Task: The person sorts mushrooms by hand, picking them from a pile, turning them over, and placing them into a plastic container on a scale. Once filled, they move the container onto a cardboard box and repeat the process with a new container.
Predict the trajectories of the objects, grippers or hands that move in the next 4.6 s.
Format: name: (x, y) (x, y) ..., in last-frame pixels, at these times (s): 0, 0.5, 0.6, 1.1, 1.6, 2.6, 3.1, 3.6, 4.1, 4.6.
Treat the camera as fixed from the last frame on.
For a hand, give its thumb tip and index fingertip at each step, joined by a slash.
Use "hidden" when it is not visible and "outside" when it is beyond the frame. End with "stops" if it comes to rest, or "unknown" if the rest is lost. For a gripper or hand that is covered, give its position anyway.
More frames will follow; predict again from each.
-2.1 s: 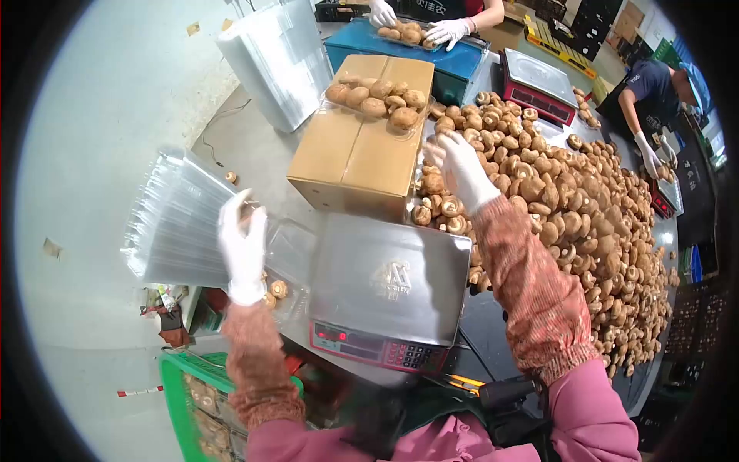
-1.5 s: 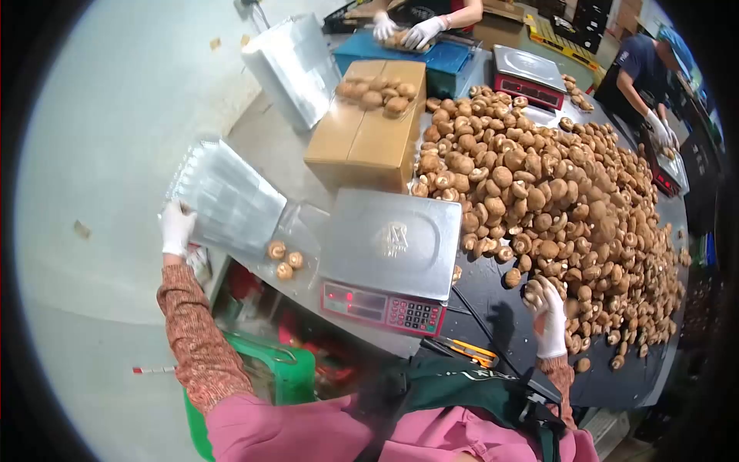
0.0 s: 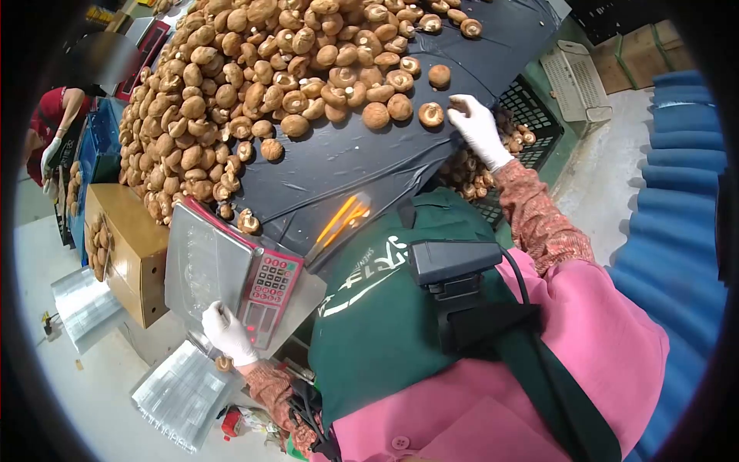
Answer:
brown mushroom: (431, 114) (435, 93) (437, 92) (413, 123) (361, 153) (339, 162) (356, 167) (351, 183) (332, 191) (206, 309)
brown mushroom: (400, 107) (400, 107) (400, 107) (400, 107) (398, 106) (401, 134) (381, 137) hidden hidden hidden
brown mushroom: (375, 115) (375, 115) (375, 115) (375, 115) (375, 115) (375, 115) (375, 115) (375, 115) (362, 135) (231, 229)
left hand: (226, 310)/(218, 304) (246, 268)/(231, 254) (270, 247)/(256, 229) (394, 170)/(374, 117) (377, 163)/(355, 138) (331, 179)/(333, 148) (354, 178)/(341, 152) (350, 187)/(346, 169) (327, 199)/(326, 176) (218, 309)/(192, 312)
right hand: (450, 111)/(451, 97) (450, 84)/(427, 100) (452, 81)/(429, 96) (424, 104)/(410, 132) (399, 114)/(402, 88) (405, 129)/(391, 130) (394, 138)/(374, 115) (442, 146)/(426, 123) (376, 131)/(347, 128) (242, 245)/(217, 219)

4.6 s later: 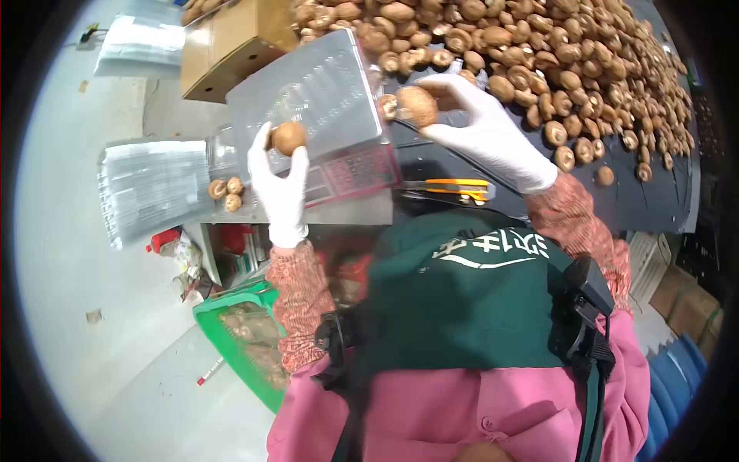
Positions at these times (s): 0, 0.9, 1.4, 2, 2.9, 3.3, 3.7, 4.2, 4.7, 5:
brown mushroom: (416, 106) (307, 126) stops
brown mushroom: (555, 133) (555, 133) (559, 125) (533, 158) (510, 162) (446, 136) (311, 112) (337, 111) stops
brown mushroom: (563, 158) (563, 158) (565, 158) (567, 159) (548, 152) (534, 151) (510, 118) (357, 95) (369, 88) (369, 88)
left hand: (301, 150)/(269, 126) (301, 133)/(275, 109) (313, 130)/(294, 101) (479, 164)/(487, 134) (518, 185)/(516, 140) (459, 161)/(441, 115) (328, 125)/(293, 101) (351, 126)/(316, 101) (335, 132)/(297, 101) (370, 98)/(354, 59)
right hand: (425, 132)/(420, 86) (398, 153)/(388, 131) (560, 136)/(563, 121) (569, 167)/(585, 157) (542, 161)/(531, 156) (531, 155)/(537, 139) (536, 121)/(506, 97) (369, 106)/(354, 88) (550, 101)/(545, 88) (634, 180)/(636, 172)

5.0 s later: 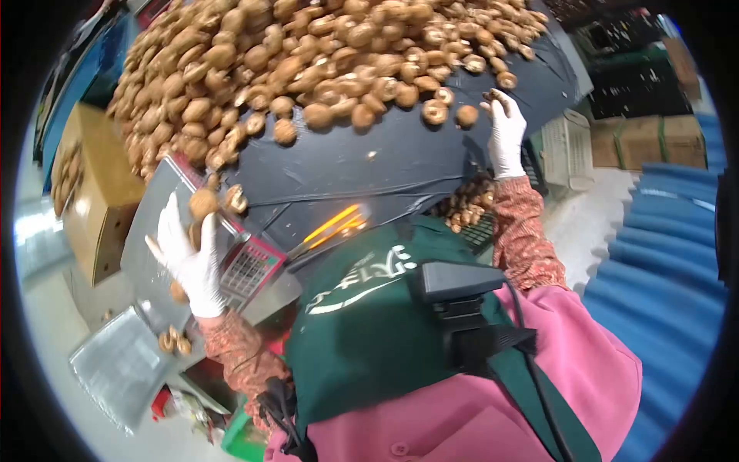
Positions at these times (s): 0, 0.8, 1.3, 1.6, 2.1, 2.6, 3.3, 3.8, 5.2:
brown mushroom: (466, 115) (466, 115) (466, 116) (468, 108) (478, 167) hidden hidden hidden hidden
small brown mushroom: (445, 96) (445, 96) (445, 96) (445, 96) (445, 96) (450, 97) (373, 190) (349, 195) (336, 199)
left hand: (207, 217)/(174, 196) (254, 207)/(235, 177) (274, 201)/(262, 170) (291, 209)/(275, 176) (319, 213)/(308, 180) (326, 211)/(317, 179) (374, 188)/(373, 178) (351, 193)/(347, 176) (337, 206)/(334, 182)
right hand: (493, 101)/(492, 91) (450, 107)/(436, 107) (465, 125)/(476, 104) (492, 104)/(468, 100) (480, 173)/(476, 163) (452, 101)/(451, 90) (389, 174)/(374, 148) (383, 116)/(385, 104) (361, 133)/(369, 103)

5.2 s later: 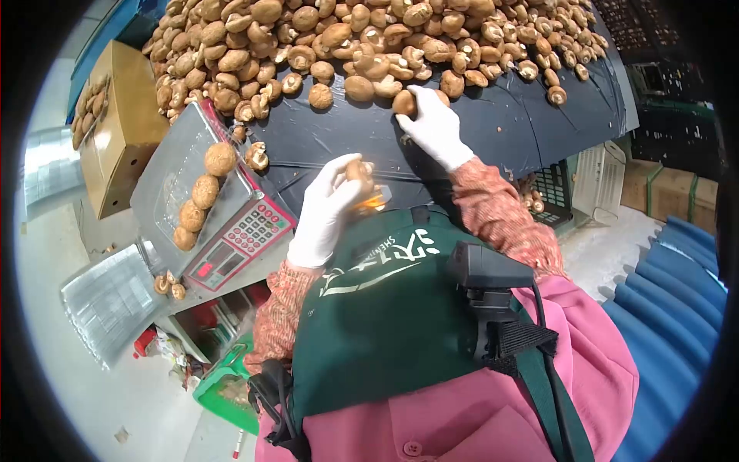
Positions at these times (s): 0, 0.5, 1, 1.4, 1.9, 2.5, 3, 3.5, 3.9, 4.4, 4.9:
small brown mushroom: (359, 176) (365, 172) (357, 180) (345, 169) (347, 186) (369, 235) (386, 226) (384, 200) (370, 221) (352, 219) (216, 252)
brown mushroom: (405, 104) (440, 114) (422, 131) (407, 125) (399, 143) (396, 181) (405, 194) (411, 162) (404, 174) (360, 187) (273, 151)
left hand: (358, 182)/(360, 157) (370, 188)/(366, 148) (352, 185)/(359, 156) (333, 175)/(343, 140) (337, 192)/(352, 162) (358, 246)/(381, 211) (382, 224)/(399, 201) (385, 197)/(399, 174) (371, 217)/(386, 191) (350, 232)/(359, 207) (206, 272)/(198, 238)
right hand: (399, 114)/(413, 84) (457, 134)/(431, 89) (426, 145)/(414, 114) (414, 139)/(393, 112) (398, 161)/(388, 138) (399, 203)/(379, 179) (402, 206)/(396, 190) (400, 175)/(394, 162) (398, 189)/(391, 171) (358, 208)/(353, 183) (270, 175)/(258, 144)

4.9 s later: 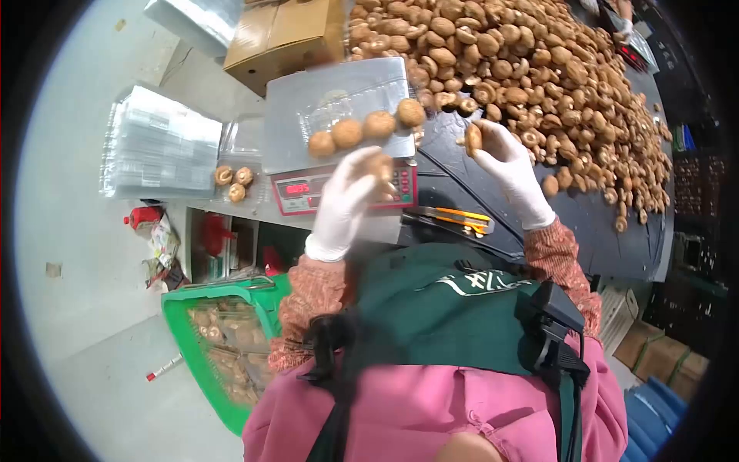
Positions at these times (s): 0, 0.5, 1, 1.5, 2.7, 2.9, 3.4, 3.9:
small brown mushroom: (382, 171) (314, 116) stops
brown mushroom: (473, 139) (332, 103) (335, 108) stops
brown mushroom: hidden hidden hidden (525, 160) (353, 99) (361, 98) stops
brown mushroom: (550, 185) (550, 185) (550, 185) (550, 185) (550, 185) (548, 187) (552, 166) (554, 249)
left hand: (370, 176)/(375, 149) (325, 125)/(310, 103) (296, 129)/(289, 117) (427, 164)/(434, 148) (359, 105)/(346, 87) (363, 101)/(346, 82) (453, 155)/(457, 131) (456, 186)/(459, 163)
right hand: (474, 150)/(471, 127) (336, 113)/(335, 95) (521, 89)/(518, 79) (519, 170)/(536, 158) (588, 189)/(586, 182) (555, 193)/(566, 186) (570, 176)/(550, 167) (557, 256)/(559, 239)

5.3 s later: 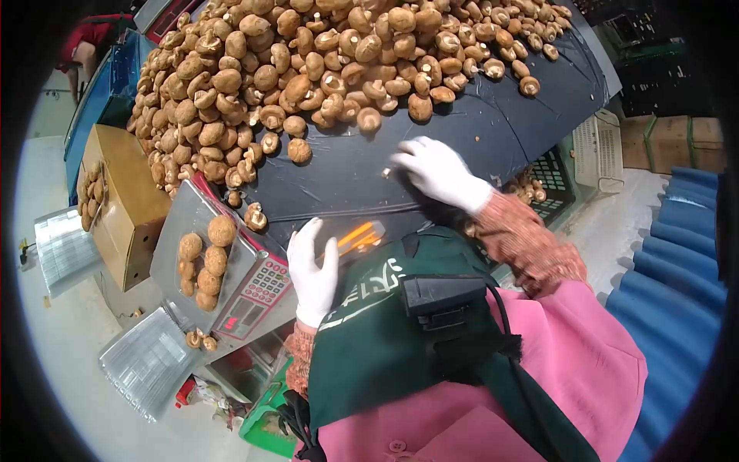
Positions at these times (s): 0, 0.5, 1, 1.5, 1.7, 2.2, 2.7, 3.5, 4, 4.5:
large brown mushroom: hidden hidden hidden hidden outside (344, 5) (280, 114) (309, 229) (317, 234) (504, 190)
round brown mushroom: hidden hidden hidden hidden hidden (302, 147) (290, 221) stops
left hand: (328, 243)/(319, 222) (347, 234)/(336, 213) (348, 241)/(336, 221) (362, 233)/(349, 212) (351, 239)/(336, 219) (339, 233)/(325, 213) (335, 241)/(323, 224) (287, 238)/(317, 232) (294, 249)/(298, 232) (307, 242)/(307, 226)
right hand: (413, 172)/(398, 160) (393, 87)/(395, 64) (402, 96)/(409, 70) (432, 85)/(431, 58) (332, 11)/outside outside (300, 120)/(290, 83) (310, 238)/(294, 219) (326, 216)/(323, 223) (504, 201)/(503, 176)

